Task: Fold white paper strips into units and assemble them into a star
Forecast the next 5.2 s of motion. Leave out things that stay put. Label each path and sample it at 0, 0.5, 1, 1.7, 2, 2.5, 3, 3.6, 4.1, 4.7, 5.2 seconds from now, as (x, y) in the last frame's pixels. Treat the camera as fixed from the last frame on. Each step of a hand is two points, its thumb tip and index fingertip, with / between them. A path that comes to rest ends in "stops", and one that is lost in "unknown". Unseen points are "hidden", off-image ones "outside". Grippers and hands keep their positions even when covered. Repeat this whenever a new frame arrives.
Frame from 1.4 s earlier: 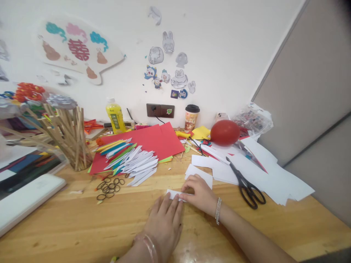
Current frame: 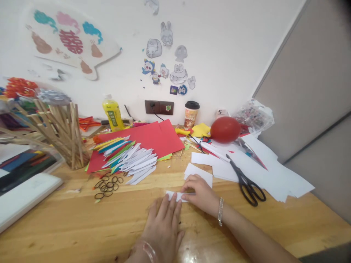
white paper strip folded into a pointed unit: (179, 197) (179, 197) (180, 197) (182, 196) (181, 196) (180, 195) (178, 200) (175, 203) (181, 198) stops
left hand: (186, 230)/(181, 202) (185, 228)/(181, 201) (186, 227)/(180, 200) (185, 226)/(178, 200) (184, 227)/(178, 200) (165, 197)/(164, 185) (173, 196)/(176, 195) (175, 195)/(175, 198) (176, 201)/(177, 203) (175, 206)/(182, 208) (176, 212)/(176, 217)
right hand: (182, 197)/(182, 195) (182, 197)/(182, 195) (182, 198)/(182, 194) (195, 204)/(193, 191) (190, 201)/(190, 185) (185, 203)/(187, 187) (189, 191)/(183, 194) (178, 209)/(174, 208) (184, 209)/(176, 208) (181, 205)/(181, 207) (185, 209)/(184, 210)

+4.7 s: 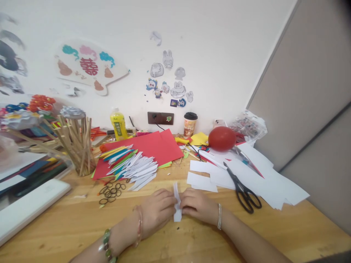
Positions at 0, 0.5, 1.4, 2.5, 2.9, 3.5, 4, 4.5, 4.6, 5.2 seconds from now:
left hand: (174, 211)/(180, 213) (174, 217)/(175, 222) (177, 212)/(176, 215) (177, 210)/(175, 210) (177, 210)/(174, 210) (166, 203)/(175, 199) (165, 204)/(174, 197) (167, 210)/(171, 215) (169, 208)/(171, 212) (170, 210)/(172, 213)
right hand: (180, 211)/(180, 214) (184, 216)/(182, 217) (183, 214)/(184, 212) (181, 218)/(182, 206) (180, 219)/(183, 202) (184, 213)/(184, 196) (181, 215)/(176, 204) (177, 220)/(175, 211) (178, 218)/(175, 211) (179, 209)/(179, 211)

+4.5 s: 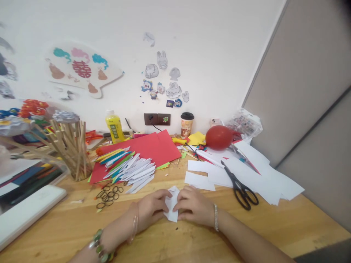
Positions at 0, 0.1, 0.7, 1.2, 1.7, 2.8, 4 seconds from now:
white paper strip folded into a pointed unit: (172, 204) (172, 201) (173, 198) (173, 196) stops
left hand: (166, 211)/(169, 216) (167, 209)/(170, 213) (169, 211)/(170, 214) (173, 204)/(172, 208) (173, 200)/(170, 204) stops
right hand: (176, 220)/(173, 211) (177, 219)/(174, 212) (178, 210)/(178, 212) (176, 204)/(178, 204) (177, 201)/(179, 200) (178, 201)/(177, 195) (179, 197)/(180, 190)

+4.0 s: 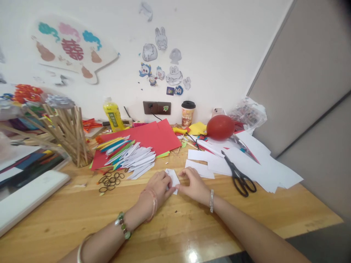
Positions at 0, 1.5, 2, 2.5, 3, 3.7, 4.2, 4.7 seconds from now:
white paper strip folded into a pointed unit: (173, 180) (173, 180) (173, 180) (174, 180) (173, 179) (165, 185) (172, 174) (173, 181)
left hand: (174, 187)/(170, 189) (167, 183)/(164, 187) (166, 179)/(164, 183) (168, 185)/(175, 184) (161, 184)/(164, 187) (162, 186)/(161, 172) (164, 181)/(165, 175) (162, 182)/(167, 179)
right hand: (178, 184)/(179, 177) (183, 185)/(182, 185) (181, 182)/(183, 185) (181, 182)/(184, 182) (182, 183)/(185, 181) (175, 205)/(167, 189) (182, 179)/(178, 178) (182, 183)/(180, 185)

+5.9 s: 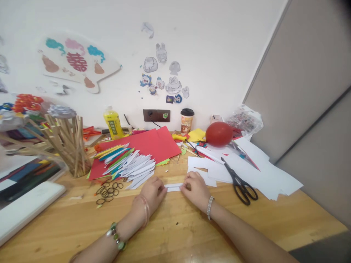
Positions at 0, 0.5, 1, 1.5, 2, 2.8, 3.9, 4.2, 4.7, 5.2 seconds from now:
white paper strip folded into a pointed unit: (173, 187) (174, 187) (174, 187) (173, 188) (173, 191) (173, 191) (172, 197) (170, 196) (125, 163) hidden
left hand: (164, 187)/(163, 192) (166, 193)/(170, 193) (160, 194)/(166, 195) (172, 196)/(174, 188) (165, 186)/(164, 192) (159, 206)/(164, 196) (168, 196)/(167, 204) (165, 195)/(161, 204) (127, 163)/(129, 161) (140, 170)/(140, 170)
right hand: (183, 186)/(185, 190) (181, 187)/(185, 189) (182, 187)/(182, 184) (179, 189)/(180, 193) (180, 188)/(186, 190) (184, 187)/(186, 186) (175, 197)/(175, 203) (178, 194)/(176, 205) (193, 175)/(187, 176) (207, 170)/(203, 171)

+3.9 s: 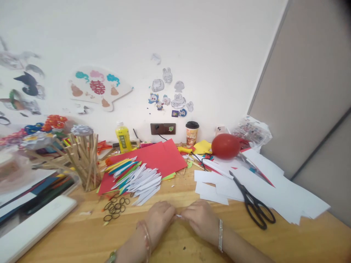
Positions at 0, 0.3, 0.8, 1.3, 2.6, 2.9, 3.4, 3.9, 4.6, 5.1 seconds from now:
white paper strip folded into a pointed unit: (179, 216) (177, 214) (133, 177) hidden hidden hidden hidden hidden hidden hidden
white paper strip: (211, 193) (211, 193) (211, 193) (210, 191) (181, 209) (182, 213) (182, 214) (182, 214) (182, 214) (183, 211)
left hand: (175, 215)/(174, 223) (172, 214)/(168, 223) (135, 178)/(137, 175) (147, 185)/(146, 185) (174, 216)/(169, 222) (175, 218)/(177, 219) (189, 243)/(189, 236) (190, 250)/(194, 248) (189, 243)/(191, 227) (186, 240)/(187, 220)
right hand: (182, 215)/(182, 223) (185, 212)/(183, 225) (200, 191)/(194, 192) (215, 185)/(211, 187) (188, 222)/(188, 220) (187, 219)/(188, 224) (189, 217)/(187, 221) (191, 213)/(189, 218) (186, 207)/(186, 212) (185, 209)/(187, 210)

